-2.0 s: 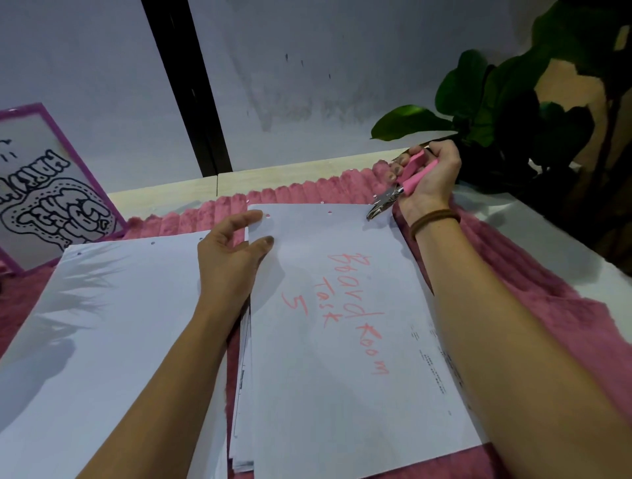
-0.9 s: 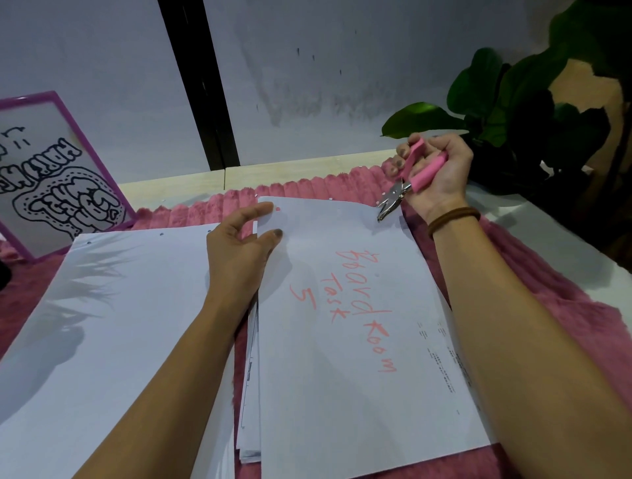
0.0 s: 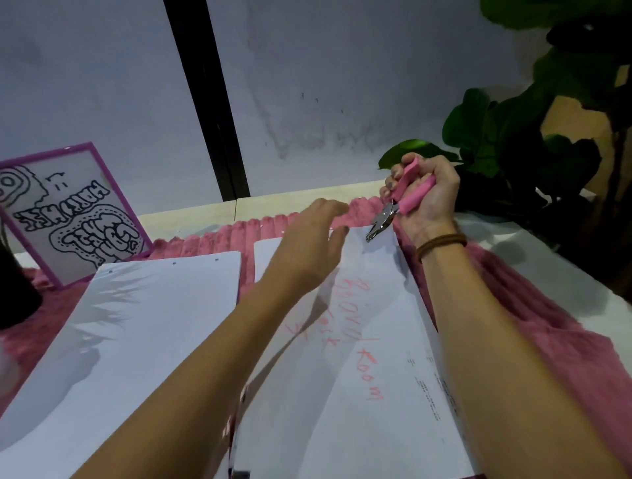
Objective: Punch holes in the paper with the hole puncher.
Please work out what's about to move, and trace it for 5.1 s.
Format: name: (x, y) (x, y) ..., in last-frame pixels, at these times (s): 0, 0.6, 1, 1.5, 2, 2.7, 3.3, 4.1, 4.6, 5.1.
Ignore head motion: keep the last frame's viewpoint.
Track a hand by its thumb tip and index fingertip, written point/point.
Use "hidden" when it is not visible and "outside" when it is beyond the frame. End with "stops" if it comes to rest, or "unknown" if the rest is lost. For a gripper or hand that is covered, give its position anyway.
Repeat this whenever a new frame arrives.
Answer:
pink-handled hole puncher: (397, 202) (396, 202) (460, 266) (454, 205) (464, 141) (271, 288) (291, 263) (310, 239) (314, 237) (302, 227)
sheet with red handwriting: (341, 346) (347, 343) (352, 328) (368, 272) (327, 134) (124, 372) (147, 368) (140, 339) stops
blank white sheet: hidden hidden hidden outside outside outside outside (288, 296) (276, 294) (241, 296)
left hand: (344, 223)/(345, 207) (364, 232)/(364, 226) (363, 208)/(364, 196) (296, 260)/(264, 250) (250, 194)/(255, 182) outside/(35, 348) (17, 404)/(27, 384) (267, 258)/(264, 238) (272, 254)/(259, 237) (269, 242)/(267, 232)
right hand: (411, 165)/(402, 163) (412, 165)/(404, 166) (379, 238)/(383, 229) (405, 185)/(391, 191) (415, 84)/(413, 88) (230, 271)/(234, 261) (225, 264)/(242, 245) (308, 255)/(314, 248) (312, 246)/(311, 247) (295, 235)/(299, 244)

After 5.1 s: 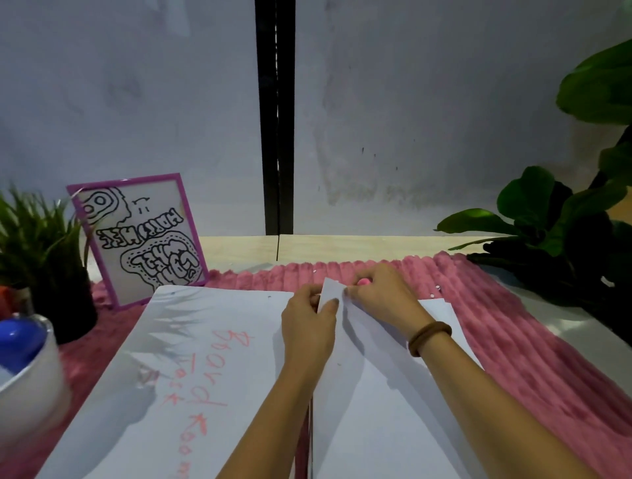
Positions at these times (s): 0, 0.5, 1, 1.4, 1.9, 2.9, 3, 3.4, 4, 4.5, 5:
pink-handled hole puncher: (363, 282) (371, 261) (380, 236) (367, 252) (370, 259) (388, 263) (401, 265) (416, 267) (417, 268) (418, 273) (419, 275)
blank white sheet: (385, 390) (379, 402) (387, 403) (386, 394) (386, 407) (416, 425) (421, 423) (433, 425) (424, 419) (420, 415) (404, 413)
left hand: (332, 295)/(329, 283) (323, 285)/(328, 291) (323, 284)/(324, 285) (324, 283)/(327, 286) (326, 283)/(330, 285) (322, 286)/(322, 285) (321, 286)/(321, 286) (323, 287)/(323, 286) (324, 287)/(324, 286) (349, 302)/(339, 285) (352, 305)/(345, 291)
right hand: (353, 289)/(359, 300) (351, 276)/(343, 278) (384, 204)/(382, 186) (381, 213)/(370, 214) (381, 217)/(379, 224) (406, 219)/(395, 234) (416, 222)/(410, 235) (426, 233)/(425, 238) (429, 236)/(429, 241) (432, 243)/(435, 251) (432, 246)/(435, 249)

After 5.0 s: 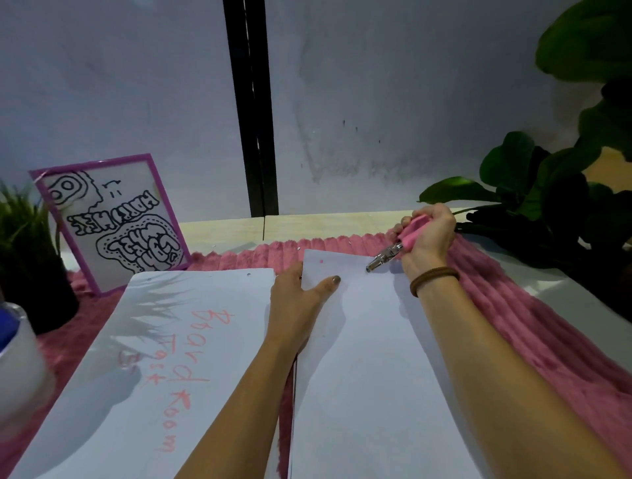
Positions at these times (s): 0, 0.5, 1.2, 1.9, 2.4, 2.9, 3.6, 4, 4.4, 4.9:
pink-handled hole puncher: (401, 244) (405, 247) (447, 247) (449, 253) (448, 258) (453, 253) (481, 301) (548, 246) (560, 278) (397, 224)
blank white sheet: (370, 365) (372, 364) (385, 372) (387, 375) (386, 375) (386, 378) (391, 340) (421, 251) (421, 248) (207, 242)
left hand: (334, 277)/(327, 264) (334, 278)/(335, 276) (334, 271)/(334, 268) (335, 273)/(338, 266) (338, 272)/(336, 262) (338, 277)/(334, 268) (314, 221)/(308, 214) (306, 226)/(308, 199) (319, 255)/(312, 252) (102, 208)/(89, 198)
right hand: (413, 215)/(415, 218) (418, 214)/(413, 215) (467, 220)/(465, 220) (471, 220)/(470, 224) (467, 227)/(474, 234) (475, 212)/(457, 214) (437, 268)/(446, 273) (507, 179)/(498, 193) (517, 199)/(514, 209) (340, 175)/(351, 178)

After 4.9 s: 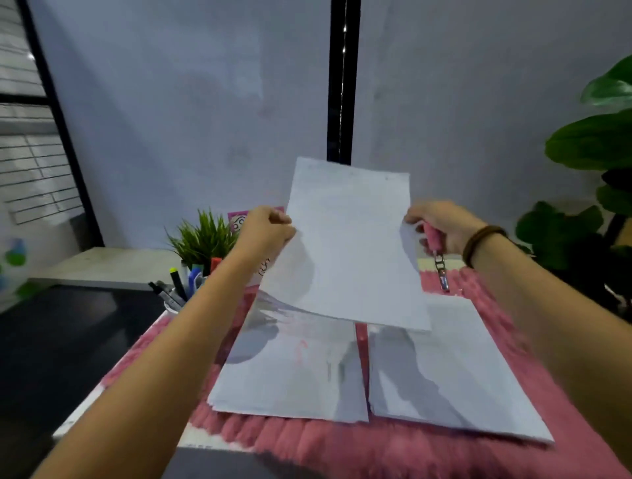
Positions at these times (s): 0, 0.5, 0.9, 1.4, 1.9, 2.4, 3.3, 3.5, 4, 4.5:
pink-handled hole puncher: (436, 252) (392, 330) (410, 328) (431, 327) (451, 325) (404, 298) (403, 282) (395, 283) (507, 312) (496, 305)
blank white sheet: (348, 247) (301, 346) (304, 347) (298, 331) stops
sheet with small black notes: (449, 365) (449, 365) (449, 365) (449, 365) (428, 314) (424, 312) (423, 309) (427, 310) (429, 318) (430, 316)
left hand: (290, 232)/(289, 227) (258, 313)/(258, 312) (260, 322)/(261, 321) (309, 305)/(312, 298) (380, 301)/(372, 289) (378, 302)/(379, 288) (369, 305)/(389, 288) (384, 294)/(389, 284) (374, 300)/(378, 267) (378, 287)/(379, 273)
right hand: (404, 224)/(411, 226) (356, 314)/(358, 310) (357, 316)/(358, 316) (389, 285)/(389, 287) (399, 297)/(401, 303) (401, 295)/(395, 295) (392, 276)/(389, 262) (386, 279)/(381, 268) (472, 287)/(458, 275) (462, 282)/(459, 281)

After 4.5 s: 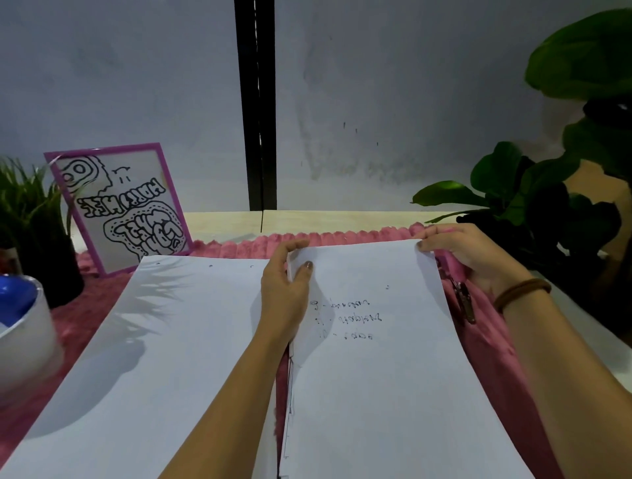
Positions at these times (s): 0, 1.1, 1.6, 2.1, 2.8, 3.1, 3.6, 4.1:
pink-handled hole puncher: (458, 281) (347, 217) (337, 228) (339, 232) (346, 232) (380, 238) (392, 237) (390, 242)
sheet with small black notes: (380, 354) (328, 351) (333, 351) (335, 355) (348, 359) (368, 356) (381, 361) (377, 361)
left hand: (308, 265)/(309, 244) (317, 259)/(307, 253) (308, 255)/(311, 252) (309, 258)/(313, 251) (302, 260)/(306, 253) (320, 260)/(311, 255) (324, 269)/(322, 259) (327, 270)/(326, 264)
right hand: (418, 251)/(414, 250) (357, 166)/(336, 177) (345, 179)/(335, 192) (347, 187)/(343, 198) (354, 188)/(347, 199) (392, 196)/(384, 206) (406, 196)/(399, 206) (403, 206)/(403, 214)

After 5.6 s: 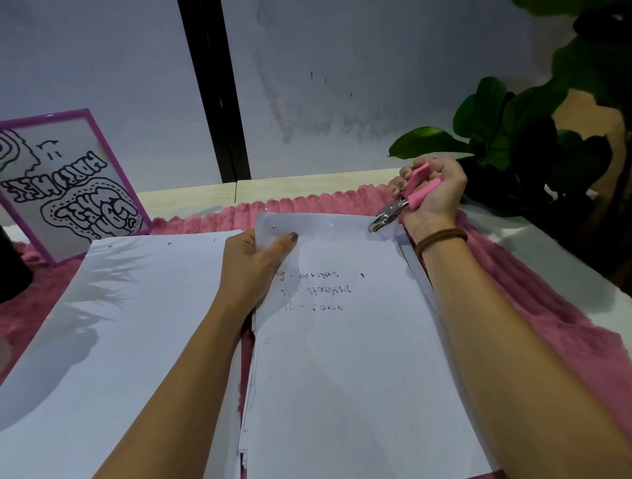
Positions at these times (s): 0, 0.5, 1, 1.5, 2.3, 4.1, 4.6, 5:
pink-handled hole puncher: (406, 198) (405, 202) (407, 199) (413, 191) (429, 179) hidden hidden hidden
sheet with small black notes: (348, 333) (350, 334) (349, 336) (357, 334) (346, 326) (126, 363) (150, 351) (145, 360)
left hand: (293, 232)/(282, 248) (294, 233)/(284, 250) (295, 226)/(266, 187) (376, 220)/(369, 221) (354, 212)/(347, 213) (13, 345)/(41, 329) (52, 343)/(60, 316) (170, 290)/(181, 268)
right hand: (418, 163)/(414, 170) (418, 166)/(417, 172) (419, 161)/(416, 167) (429, 151)/(424, 156) (449, 111)/(438, 118) (234, 265)/(231, 266) (231, 274)/(243, 264) (310, 233)/(314, 238)

